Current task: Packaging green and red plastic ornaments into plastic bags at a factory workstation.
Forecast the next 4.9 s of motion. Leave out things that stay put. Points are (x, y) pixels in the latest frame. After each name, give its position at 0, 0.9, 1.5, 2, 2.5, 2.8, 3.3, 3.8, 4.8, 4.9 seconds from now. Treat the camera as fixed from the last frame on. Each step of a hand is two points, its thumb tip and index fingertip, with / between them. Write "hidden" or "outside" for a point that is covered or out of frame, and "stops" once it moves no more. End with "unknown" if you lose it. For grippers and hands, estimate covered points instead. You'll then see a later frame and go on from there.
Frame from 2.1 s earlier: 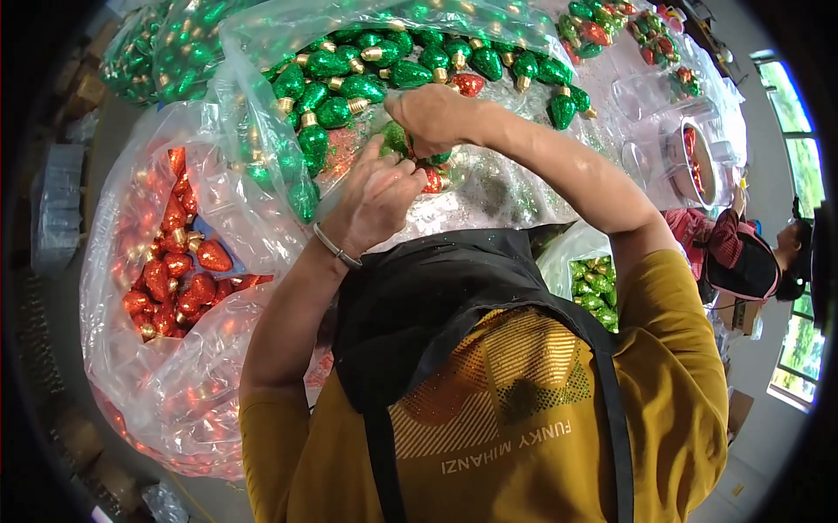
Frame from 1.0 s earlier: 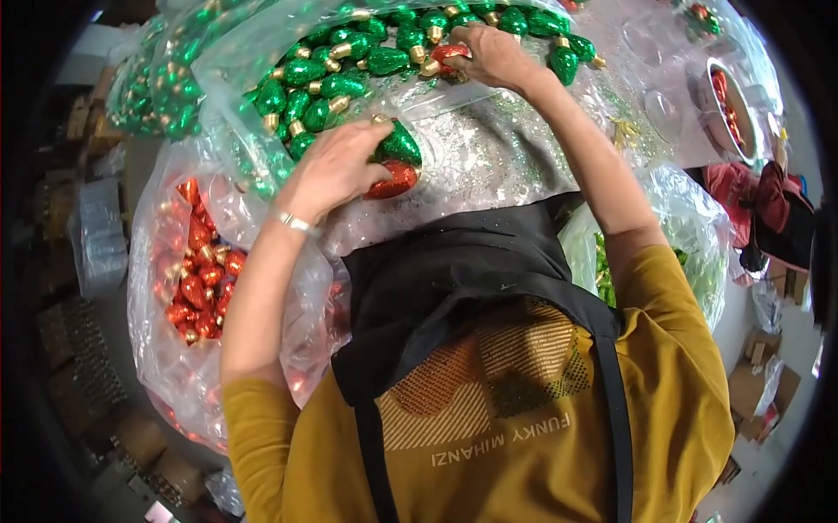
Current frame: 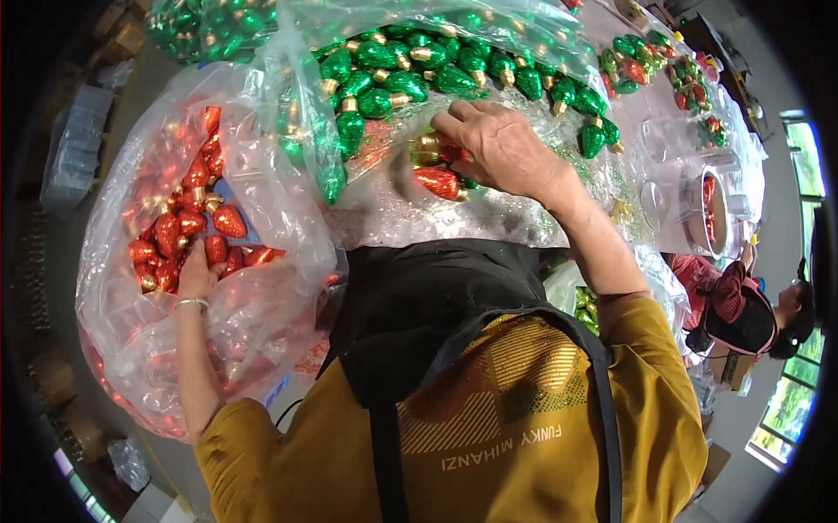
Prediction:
red glitter bulb ornament: (449, 150) (466, 140) (463, 125) (465, 134) (467, 142) (476, 144) (479, 144) (470, 142) (449, 135) (449, 135)
dark green glitter bulb ornament: (350, 133) (350, 133) (353, 115) (480, 120) (464, 133) (453, 129) (451, 123) (452, 137) (429, 144) (419, 143)
left hand: (220, 262)/(200, 237) (219, 210)/(202, 191) (358, 128)/(343, 106) (479, 132)/(466, 75) (438, 155)/(463, 134) (436, 160)/(444, 140) (424, 140)/(423, 126) (425, 149)/(435, 120) (396, 160)/(399, 117) (393, 162)/(391, 119)
right hand: (451, 156)/(439, 117) (467, 146)/(468, 120) (466, 133)/(474, 105) (466, 119)/(474, 100) (460, 125)/(472, 113) (462, 129)/(478, 122) (458, 128)/(470, 116) (461, 153)/(466, 127) (601, 259)/(602, 258) (603, 293)/(603, 289)

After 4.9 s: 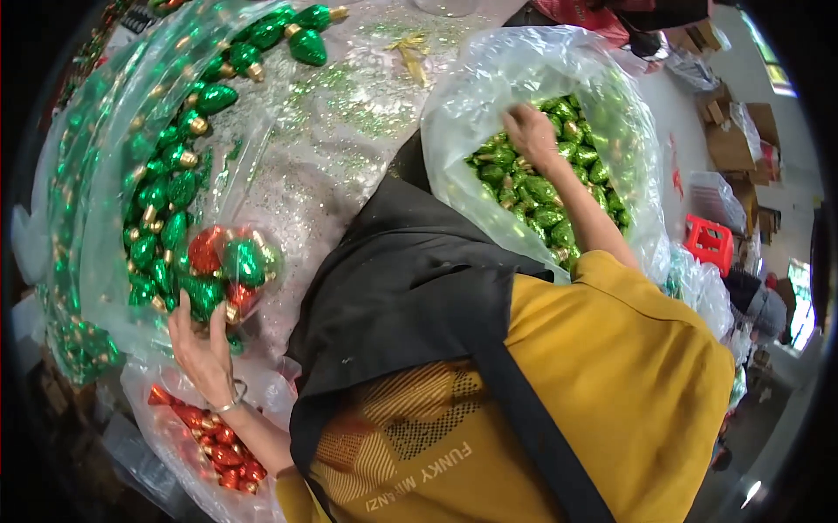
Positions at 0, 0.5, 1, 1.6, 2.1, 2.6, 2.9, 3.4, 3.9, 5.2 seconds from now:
clear plastic tub: (236, 272) (236, 272) (236, 272) (236, 272) (236, 272) (236, 272) (231, 257) (286, 124) outside outside
clear plastic tub: hidden hidden hidden hidden hidden hidden hidden outside hidden (228, 180)
red glitter bulb ornament: (207, 250) (207, 250) (207, 250) (207, 250) (207, 250) (207, 250) (219, 230) (294, 56) hidden hidden
dark green glitter bulb ornament: (200, 293) (203, 296) (202, 287) (205, 290) (197, 292) (193, 286) (197, 226) (238, 81) hidden hidden
lime green glitter bulb ornament: hidden (538, 149) (281, 208) (200, 268) (242, 307) (236, 299) (224, 281) (265, 114) hidden hidden
left hand: (217, 305)/(184, 287) (221, 306)/(186, 286) (224, 298)/(188, 279) (222, 300)/(188, 278) (220, 302)/(191, 282) (214, 298)/(183, 277) (218, 268)/(201, 237) (223, 273)/(190, 248) (209, 334)/(196, 327) (244, 343)/(236, 342)
right hand: (506, 119)/(505, 115) (528, 148)/(527, 130) (315, 199)/(296, 178) (228, 278)/(183, 233) (245, 305)/(226, 281) (250, 297)/(232, 271) (265, 280)/(246, 279) (327, 109)/(324, 95) outside (286, 153)/(272, 149)

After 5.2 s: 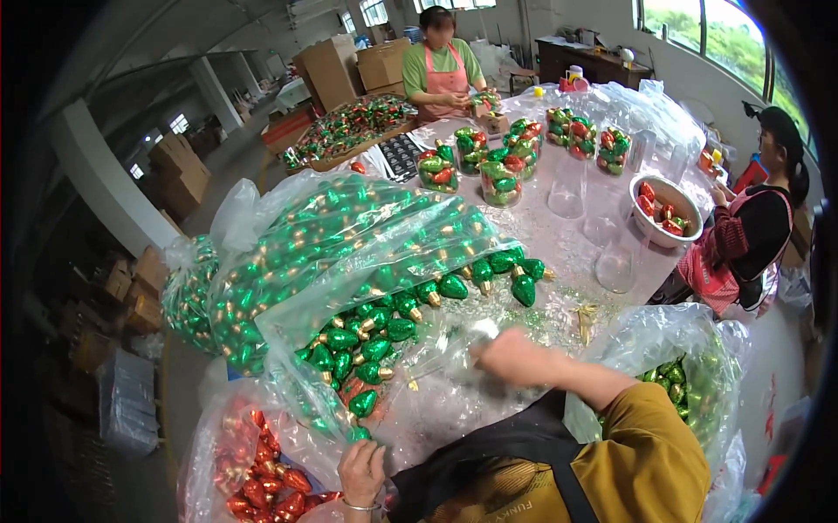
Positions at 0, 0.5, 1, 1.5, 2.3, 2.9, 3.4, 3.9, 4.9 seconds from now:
clear plastic tub: (452, 353) (446, 388) (446, 388) (446, 388) (446, 388) (446, 388) (438, 422) (436, 427) (445, 423)
red glitter bulb ornament: hidden hidden hidden hidden (274, 496) (431, 380) (426, 417) (427, 424) (432, 422)
lime green glitter bulb ornament: hidden hidden hidden hidden (614, 396) (461, 371) (447, 433) (454, 432) (460, 428)
dark green glitter bulb ornament: (522, 289) (522, 289) (522, 289) (522, 289) (522, 289) (522, 289) (526, 277) (429, 414) (444, 411)
left hand: (379, 449)/(373, 445) (417, 491)/(413, 484) (280, 486)/(269, 479) (305, 504)/(280, 490) (290, 495)/(283, 487) (435, 387)/(428, 363) (427, 445)/(424, 436) stops
right hand: (493, 358)/(486, 351) (483, 405)/(481, 388) (649, 397)/(661, 390) (599, 397)/(614, 380) (604, 410)/(608, 392) (476, 376)/(472, 352) (518, 280)/(529, 264) (436, 424)/(410, 398) (449, 419)/(436, 399)

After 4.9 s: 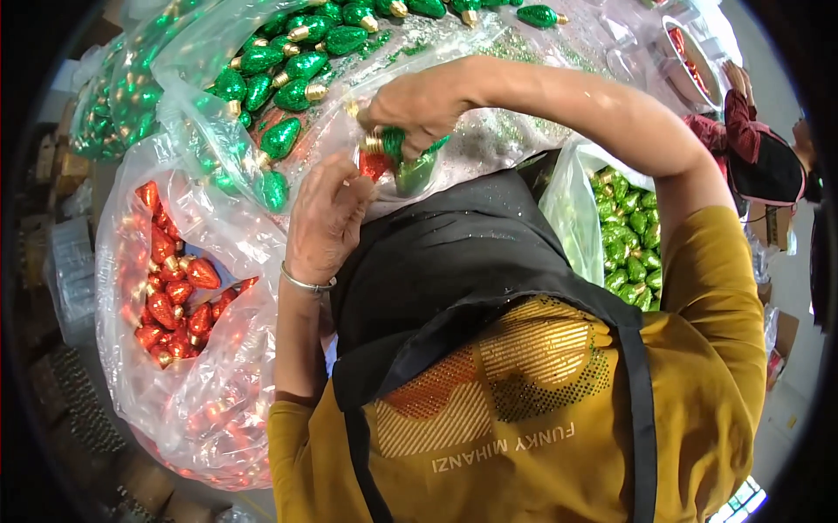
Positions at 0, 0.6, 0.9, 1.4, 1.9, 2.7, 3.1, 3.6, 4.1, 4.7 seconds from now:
clear plastic tub: (397, 160) (396, 165) (399, 168) (400, 169) (399, 171) (362, 170) stops
red glitter bulb ornament: (375, 162) (376, 160) (376, 174) hidden hidden (338, 161) stops
lime green glitter bulb ornament: (414, 175) (411, 178) (405, 182) (413, 188) (417, 192) (366, 188) stops
dark green glitter bulb ornament: (397, 141) hidden hidden hidden hidden (381, 160) stops
red glitter bulb ornament: hidden hidden hidden hidden hidden hidden hidden hidden (189, 278) (271, 170)
lime green glitter bulb ornament: hidden hidden hidden hidden hidden hidden hidden hidden (568, 236) (402, 54)
left hand: (367, 195)/(366, 182) (370, 195)/(380, 178) (363, 190)/(374, 165) (365, 197)/(372, 173) (363, 200)/(382, 173) (310, 206)/(318, 185) (226, 177)/(220, 158) (171, 298)/(165, 297) (205, 269)/(180, 266) (294, 173)/(244, 141)
right hand: (404, 153)/(386, 122) (409, 152)/(403, 144) (378, 168)/(372, 167) (392, 175)/(388, 173) (386, 173)/(381, 168) (585, 70)/(567, 61) (600, 203)/(604, 201) (595, 193)/(592, 176) (548, 209)/(543, 206) (348, 45)/(359, 27)

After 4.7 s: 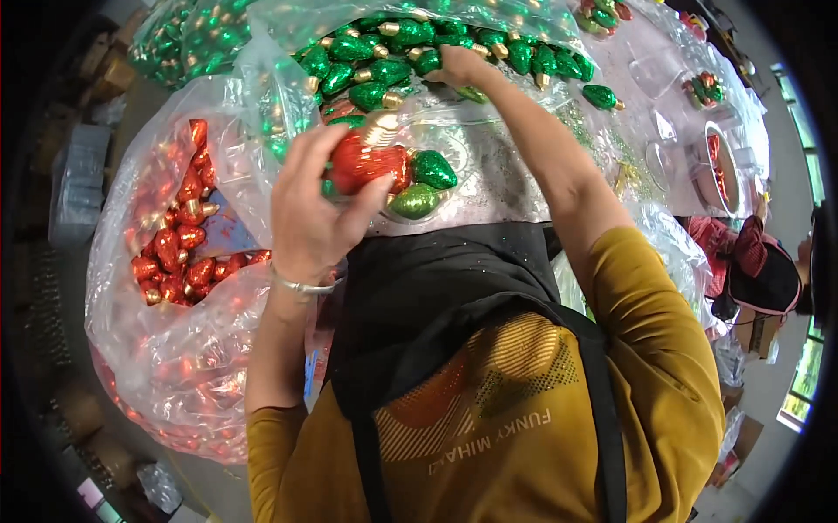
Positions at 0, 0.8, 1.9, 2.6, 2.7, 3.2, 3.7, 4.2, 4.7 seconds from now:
red glitter bulb ornament: (363, 160) (434, 200) (420, 176) (419, 177) (426, 190) (408, 207) stops
dark green glitter bulb ornament: (448, 63) (449, 136) (383, 158) (387, 154) (381, 158) (404, 171) (394, 179) stops
lime green glitter bulb ornament: (471, 92) (480, 145) hidden (438, 168) (420, 169) (426, 175) (432, 181) stops
left hand: (375, 169)/(339, 122) (439, 208)/(428, 196) (419, 212)/(425, 192) (427, 220)/(426, 199) (426, 221)/(425, 201) (413, 185)/(408, 150) (392, 212)/(416, 152) (364, 192)/(357, 136) (216, 299)/(213, 284)
right hand: (428, 67)/(442, 53) (447, 165)/(470, 129) (385, 155)/(380, 140) (411, 145)/(407, 129) (406, 153)/(403, 138) (436, 160)/(431, 152) (615, 293)/(621, 288) (611, 282)/(615, 279) (439, 65)/(423, 39)

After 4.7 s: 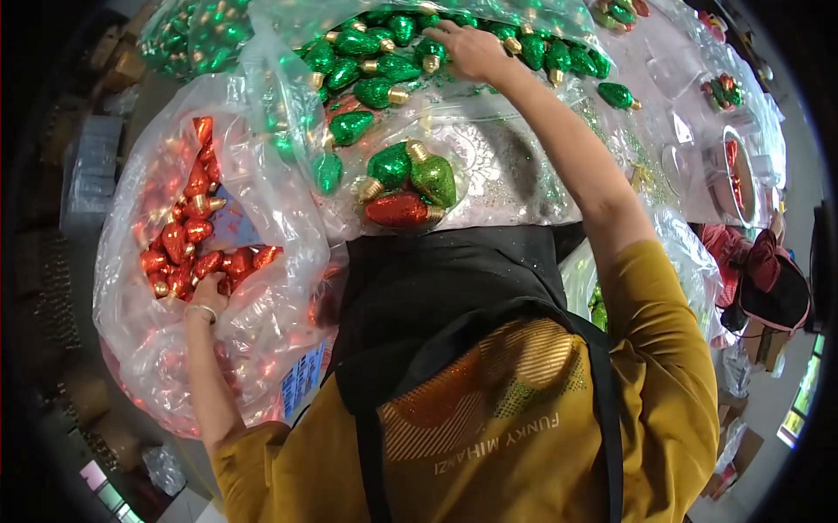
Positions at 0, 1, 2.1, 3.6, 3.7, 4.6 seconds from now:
red glitter bulb ornament: (216, 281) (381, 168) (407, 143) (399, 148) (391, 157) (419, 144)
dark green glitter bulb ornament: (431, 51) (460, 127) (422, 153) hidden hidden (466, 149)
lime green glitter bulb ornament: hidden (499, 160) (489, 147) (428, 158) (419, 159) (400, 191)
left hand: (224, 289)/(221, 274) (318, 191)/(333, 144) (395, 157)/(408, 116) (391, 161)/(395, 127) (389, 159)/(394, 128) (389, 153)/(400, 122)
right hand: (448, 60)/(431, 33) (496, 122)/(478, 95) (444, 147)/(454, 116) (397, 94)/(408, 113) (392, 158)/(405, 140) (415, 201)/(411, 176)

